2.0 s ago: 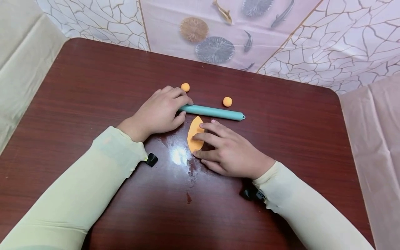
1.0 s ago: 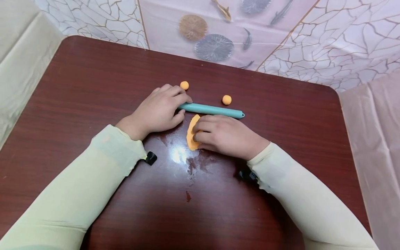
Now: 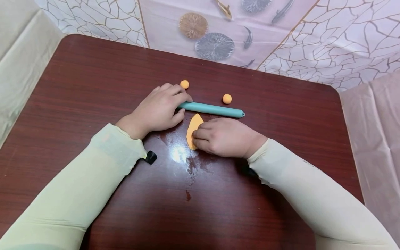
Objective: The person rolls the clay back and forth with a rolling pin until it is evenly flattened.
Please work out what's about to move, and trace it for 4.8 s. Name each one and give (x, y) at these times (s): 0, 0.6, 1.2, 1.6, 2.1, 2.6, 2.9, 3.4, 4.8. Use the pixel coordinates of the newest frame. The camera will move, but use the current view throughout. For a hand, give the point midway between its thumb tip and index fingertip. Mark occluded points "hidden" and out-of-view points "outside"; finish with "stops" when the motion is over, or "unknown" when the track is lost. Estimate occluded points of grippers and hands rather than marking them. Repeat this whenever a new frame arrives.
right hand: (202, 141) (200, 143) (203, 138) (206, 134) (206, 135) (206, 134) (200, 136) (198, 139) (196, 148)

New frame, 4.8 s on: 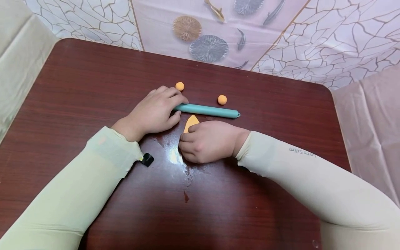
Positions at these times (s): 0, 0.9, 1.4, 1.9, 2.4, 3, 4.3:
flat orange clay piece: (189, 126) (188, 132) stops
right hand: (193, 148) (194, 147) (194, 146) (191, 143) (190, 147) (196, 145) (199, 140)

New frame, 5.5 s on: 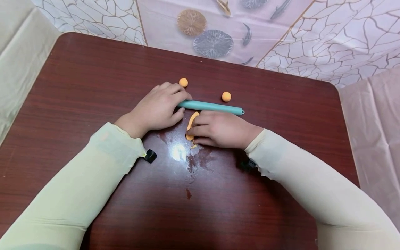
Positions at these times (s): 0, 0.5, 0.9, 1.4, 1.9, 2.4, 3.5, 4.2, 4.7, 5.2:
flat orange clay piece: (191, 125) (190, 125) (191, 126) (192, 126) (195, 123) (221, 100) (271, 95) (272, 100) stops
right hand: (195, 137) (198, 131) (201, 128) (199, 124) (203, 122) (225, 97) (275, 99) (269, 113) (267, 104) (226, 97)

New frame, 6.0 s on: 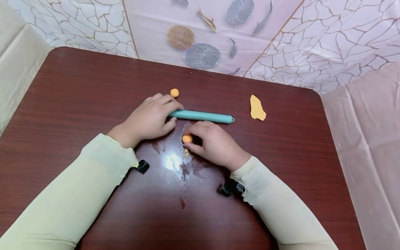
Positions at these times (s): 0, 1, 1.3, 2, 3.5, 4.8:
teal rolling pin: (198, 116) (193, 117) (195, 120) (192, 135) (192, 151) (193, 156)
left hand: (184, 115) (181, 115) (181, 119) (177, 124) (186, 154) (184, 163)
right hand: (189, 142) (210, 118) (213, 120) (206, 132) unknown

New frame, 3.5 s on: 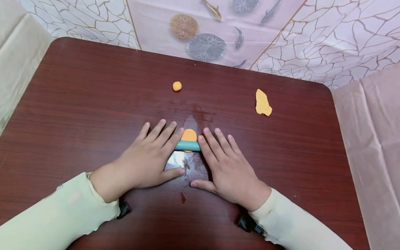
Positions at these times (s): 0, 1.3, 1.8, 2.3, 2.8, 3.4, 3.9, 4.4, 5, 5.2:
teal rolling pin: (194, 147) (195, 152) (194, 141) (192, 127) (192, 125) (193, 137) (193, 148) (194, 152) (193, 141) (194, 137)
left hand: (188, 149) (186, 159) (189, 129) (189, 97) (189, 96) (189, 127) (186, 152) (185, 162) (188, 137) (189, 128)

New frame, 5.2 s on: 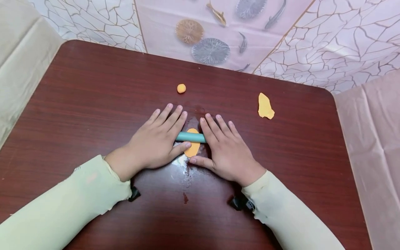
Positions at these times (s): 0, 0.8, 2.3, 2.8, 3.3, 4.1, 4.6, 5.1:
teal rolling pin: (198, 138) (199, 128) (196, 147) (196, 146) (196, 146) (196, 133) (199, 129) (197, 136)
left hand: (193, 129) (195, 106) unknown
right hand: (200, 139) (201, 120) (198, 165) unknown

